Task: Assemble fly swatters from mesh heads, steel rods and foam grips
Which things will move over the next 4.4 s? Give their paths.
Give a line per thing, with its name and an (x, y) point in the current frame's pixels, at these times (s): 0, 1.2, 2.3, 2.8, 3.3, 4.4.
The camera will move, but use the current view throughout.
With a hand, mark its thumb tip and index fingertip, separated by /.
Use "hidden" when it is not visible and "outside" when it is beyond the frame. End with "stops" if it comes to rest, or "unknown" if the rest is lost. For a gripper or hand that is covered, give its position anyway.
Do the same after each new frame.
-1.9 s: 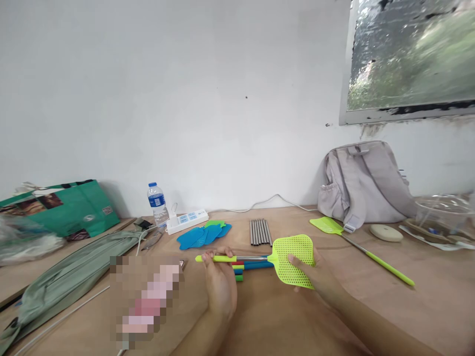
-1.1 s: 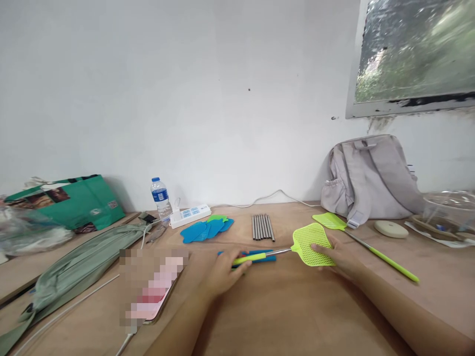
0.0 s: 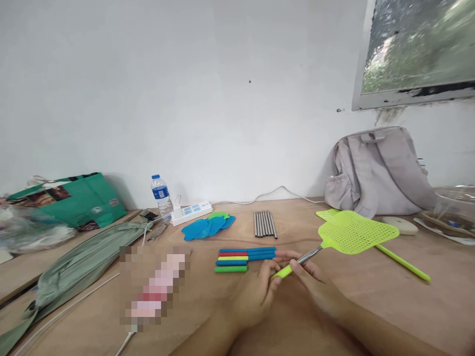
lime green fly swatter: (315, 251) (369, 234) (374, 237) stops
telescopic steel rod: (274, 224) (274, 224) (273, 224) (298, 219) (332, 230) (316, 261)
blue foam grip: (261, 258) (261, 258) (261, 258) (267, 260) (269, 260) (270, 262)
left hand: (276, 276)/(279, 270) (245, 250)/(244, 257) (255, 268)/(260, 263) (255, 265)/(260, 261) (258, 262)/(261, 260) (260, 262)/(264, 261)
right hand: (291, 262)/(279, 256) (371, 234)/(370, 237) (276, 237)/(278, 239) (312, 224)/(310, 234) (307, 244)/(305, 247) (307, 246)/(293, 255)

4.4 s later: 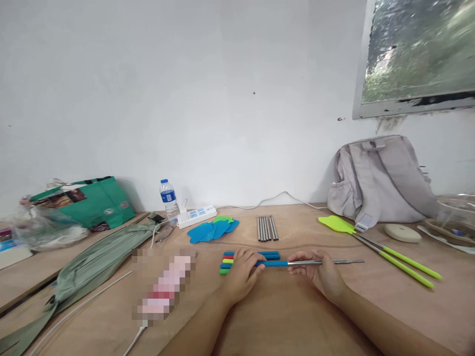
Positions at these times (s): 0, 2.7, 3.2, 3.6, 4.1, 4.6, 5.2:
telescopic steel rod: (315, 262) (313, 271) (313, 253) (314, 255) (314, 251) (313, 251) (311, 248)
blue foam grip: (273, 263) (298, 279) (295, 263) (297, 261) (306, 275) (308, 276) (310, 277)
blue mesh swatter head: (201, 233) (201, 233) (201, 233) (201, 234) (203, 233) (208, 235) (216, 231)
left hand: (263, 265)/(268, 265) (292, 285)/(290, 288) (236, 248)/(242, 240) (208, 245)/(212, 227) (208, 245)/(210, 227) (212, 244)/(216, 230) (214, 240)/(217, 243)
right hand: (308, 251)/(295, 259) (314, 257)/(320, 262) (297, 247)/(300, 257) (298, 247)/(304, 256) (298, 248)/(307, 262) stops

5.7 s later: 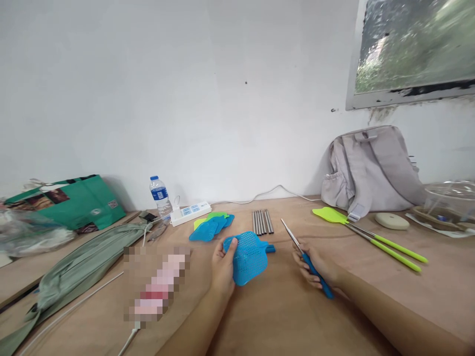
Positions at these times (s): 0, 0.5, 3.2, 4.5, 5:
telescopic steel rod: (295, 241) (282, 250) (287, 276) (293, 250) (285, 248)
blue foam grip: (317, 276) (306, 260) (314, 265) (332, 240) hidden
blue mesh swatter head: (247, 257) (243, 255) (243, 270) (225, 262) (210, 249)
left hand: (236, 239)/(232, 237) (236, 237)/(232, 237) (241, 274)/(232, 264) (262, 262)/(262, 268) (240, 257)/(242, 261)
right hand: (294, 245)/(300, 259) (293, 256)/(287, 256) (290, 277)/(289, 277) (306, 246)/(309, 250) (312, 241)/(316, 246)

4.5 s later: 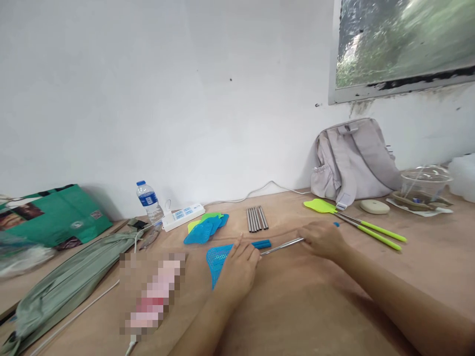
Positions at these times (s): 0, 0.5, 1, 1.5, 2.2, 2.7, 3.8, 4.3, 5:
telescopic steel rod: (288, 243) (281, 242) (273, 253) (263, 247) (260, 238) (263, 237) (270, 237) (275, 237) (279, 235)
blue foam grip: (324, 230) hidden hidden hidden hidden hidden hidden hidden (372, 221)
blue mesh swatter head: (222, 263) (206, 251) (189, 262) (171, 264) (149, 256) (142, 258) (150, 255) stops
left hand: (259, 259)/(260, 264) (237, 256)/(239, 260) (258, 258)/(265, 251) (240, 253)/(250, 249) (217, 246)/(226, 246) (214, 248)/(216, 247) (210, 249)/(214, 249) stops
right hand: (300, 238)/(303, 242) (305, 233)/(309, 238) (295, 255)/(300, 262) (297, 239)/(301, 243) (310, 230)/(317, 236) (322, 227)/(330, 231) (340, 224)/(346, 228) (348, 224)/(348, 224) (354, 224)/(354, 222)

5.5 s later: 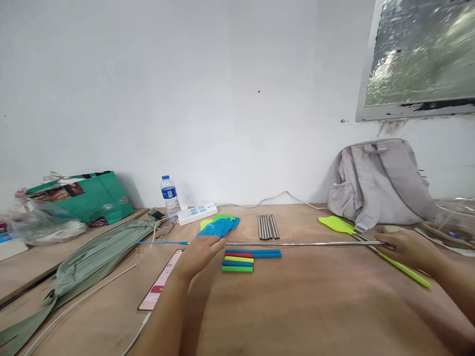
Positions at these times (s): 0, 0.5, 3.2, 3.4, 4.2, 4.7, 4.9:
telescopic steel rod: (289, 244) (300, 246) (331, 254) (325, 255) (316, 251) (312, 253) (312, 253)
blue foam grip: hidden hidden hidden (430, 255) (405, 252) (381, 253) (375, 252)
blue mesh swatter head: (165, 243) (168, 244) (192, 256) (199, 257) (208, 255) (223, 258) (227, 258)
left hand: (218, 245)/(223, 246) (222, 247)/(224, 250) (202, 248)/(201, 240) (208, 248)/(207, 240) (218, 248)/(216, 241) (233, 251)/(227, 240) (236, 251)/(228, 242)
right hand: (374, 245)/(375, 245) (384, 248)/(387, 248) unknown

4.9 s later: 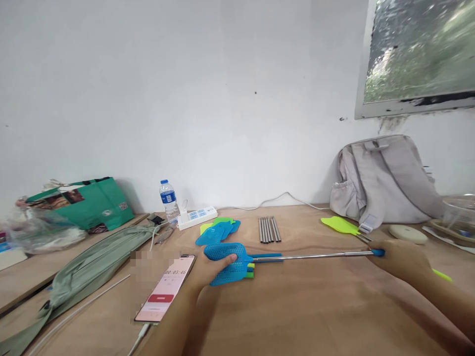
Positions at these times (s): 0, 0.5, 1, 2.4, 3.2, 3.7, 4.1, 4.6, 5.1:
telescopic steel rod: (314, 256) (311, 262) (316, 278) (364, 238) stops
blue foam grip: (380, 253) (356, 259) (339, 272) (386, 249) (390, 260) stops
blue mesh swatter head: (226, 263) (246, 270) (272, 286) (333, 221) stops
telescopic steel rod: (278, 229) (278, 229) (278, 229) (278, 229) (278, 229) (278, 229) (275, 228) (286, 224) (306, 209)
left hand: (235, 256)/(227, 246) (257, 261)/(255, 255) (283, 287)/(285, 278) (233, 249)/(234, 248) (261, 266)/(267, 259) (267, 267)/(272, 261) (265, 267)/(272, 261) (266, 268)/(273, 260) (268, 268)/(275, 264)
right hand: (368, 253)/(373, 260) (352, 259)/(350, 266) (338, 276)/(339, 284) (375, 249)/(385, 249) (283, 235)/(279, 234) (280, 233)/(279, 234) (278, 235)/(276, 235) (288, 234)/(287, 229) (299, 220)/(302, 223)

